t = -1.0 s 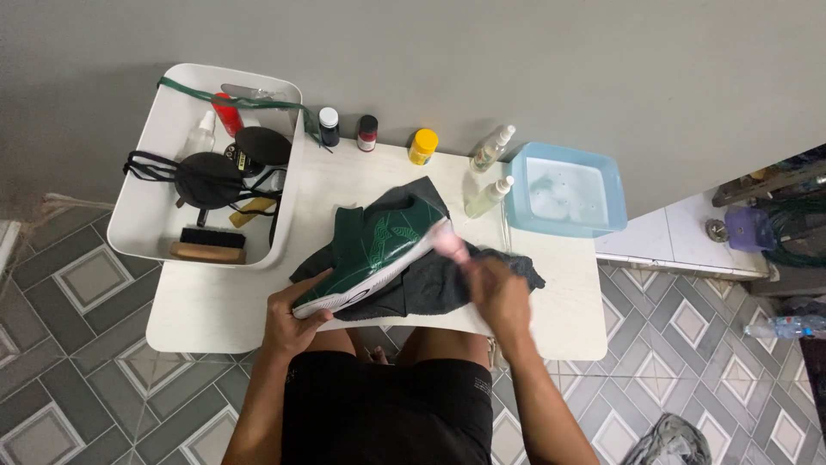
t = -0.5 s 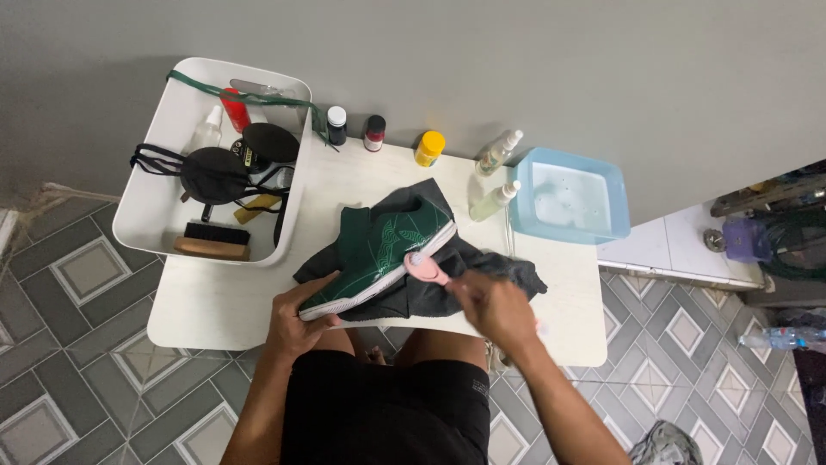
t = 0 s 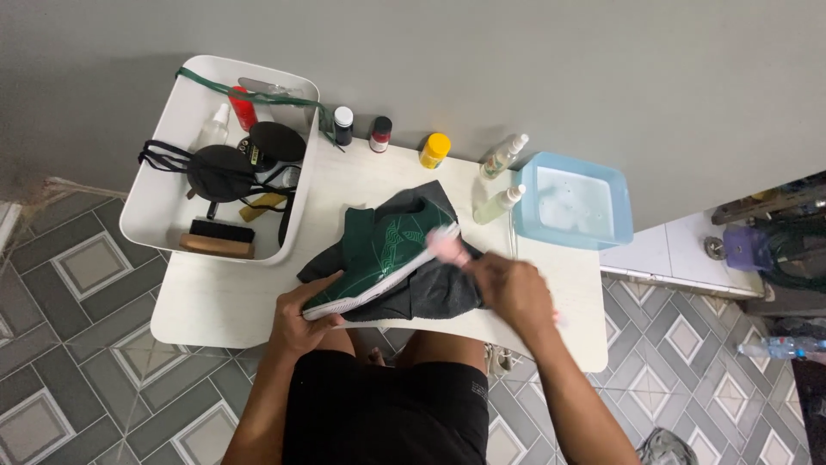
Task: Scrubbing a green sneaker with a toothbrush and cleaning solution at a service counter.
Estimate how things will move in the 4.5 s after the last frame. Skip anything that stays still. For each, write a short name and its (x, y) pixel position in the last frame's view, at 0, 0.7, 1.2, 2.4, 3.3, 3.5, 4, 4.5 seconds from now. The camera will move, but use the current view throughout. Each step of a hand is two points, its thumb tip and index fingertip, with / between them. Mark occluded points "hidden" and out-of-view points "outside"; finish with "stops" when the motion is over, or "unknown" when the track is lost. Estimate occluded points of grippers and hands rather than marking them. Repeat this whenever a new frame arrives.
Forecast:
pink scrubbing brush: (461, 257) (457, 258) (444, 268) (431, 277) (449, 272) (474, 250) (442, 276) (452, 266)
right hand: (473, 269)/(476, 273) (467, 268)/(470, 278) (460, 276)/(462, 280) (455, 283)/(459, 291) (459, 279)/(463, 286) (473, 267)/(477, 274) (451, 283)/(455, 290) (461, 275)/(465, 283)

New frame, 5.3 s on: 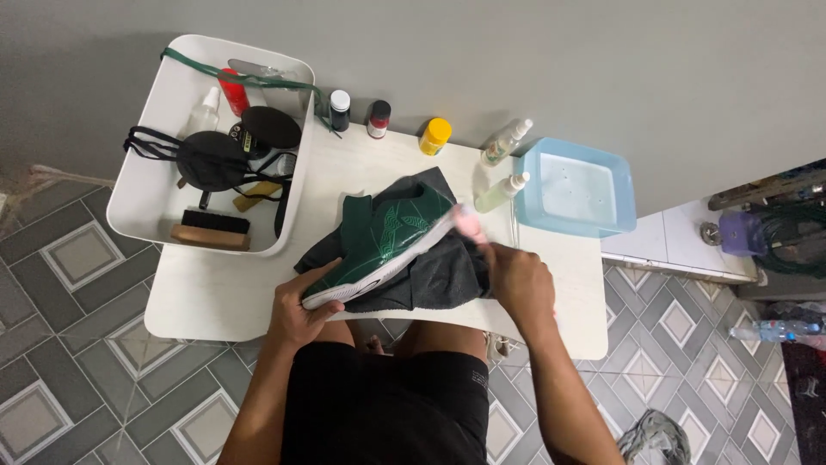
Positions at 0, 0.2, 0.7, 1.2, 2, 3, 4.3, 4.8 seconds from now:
pink scrubbing brush: (476, 235) (439, 272) (467, 252) (394, 306) (447, 262) (405, 295) (457, 253) (460, 244)
right hand: (475, 259)/(477, 266) (447, 278)/(450, 286) (460, 271)/(461, 277) (405, 310)/(411, 330) (452, 275)/(456, 290) (416, 303)/(418, 314) (460, 270)/(467, 284) (467, 261)/(468, 270)

